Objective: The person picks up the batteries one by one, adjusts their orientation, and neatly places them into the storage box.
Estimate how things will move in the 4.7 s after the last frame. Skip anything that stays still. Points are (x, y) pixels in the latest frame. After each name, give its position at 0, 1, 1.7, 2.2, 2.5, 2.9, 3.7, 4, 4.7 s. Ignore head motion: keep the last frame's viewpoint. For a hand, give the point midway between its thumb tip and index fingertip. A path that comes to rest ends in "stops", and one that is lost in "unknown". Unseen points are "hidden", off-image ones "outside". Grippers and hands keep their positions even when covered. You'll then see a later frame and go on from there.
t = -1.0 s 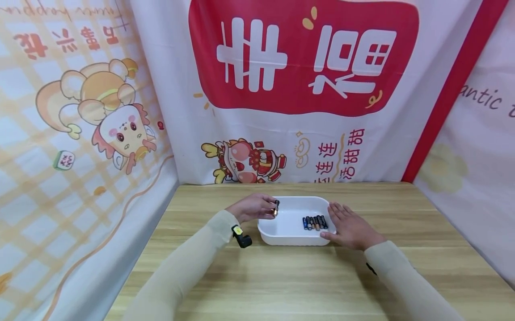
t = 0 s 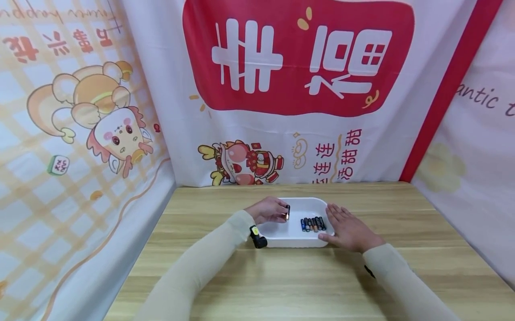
black and copper battery: (287, 212) (295, 219) (297, 223) stops
left hand: (285, 209) (293, 218) (294, 221) (297, 222) (297, 222) (296, 223) (291, 214) (287, 212) (277, 213)

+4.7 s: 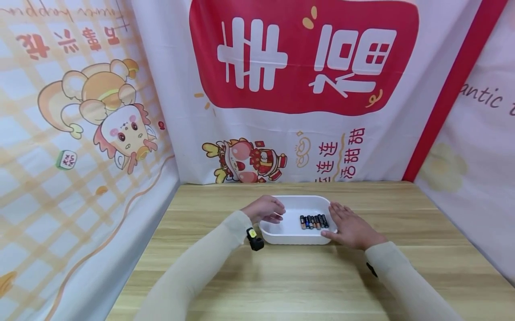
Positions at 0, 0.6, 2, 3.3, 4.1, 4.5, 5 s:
red and silver battery: hidden (241, 233) (241, 233) (239, 233) (237, 228) (237, 224) (237, 215)
left hand: (281, 211) (266, 210) (232, 223) (238, 231) (235, 224) (234, 220) (234, 211)

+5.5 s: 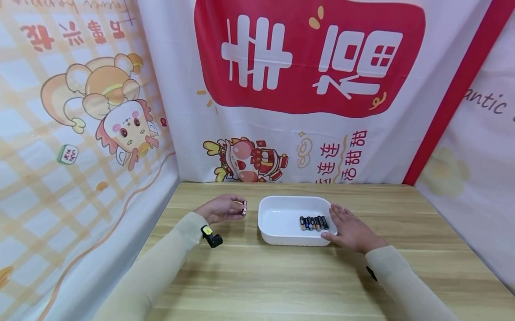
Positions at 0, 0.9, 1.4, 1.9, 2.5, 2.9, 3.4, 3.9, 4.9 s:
red and silver battery: (245, 207) (265, 200) (276, 203) (287, 208) (294, 214) (295, 216) (297, 220) stops
left hand: (242, 204) (262, 197) (273, 199) (284, 205) (290, 212) (293, 213) (295, 218) (293, 220) (291, 216)

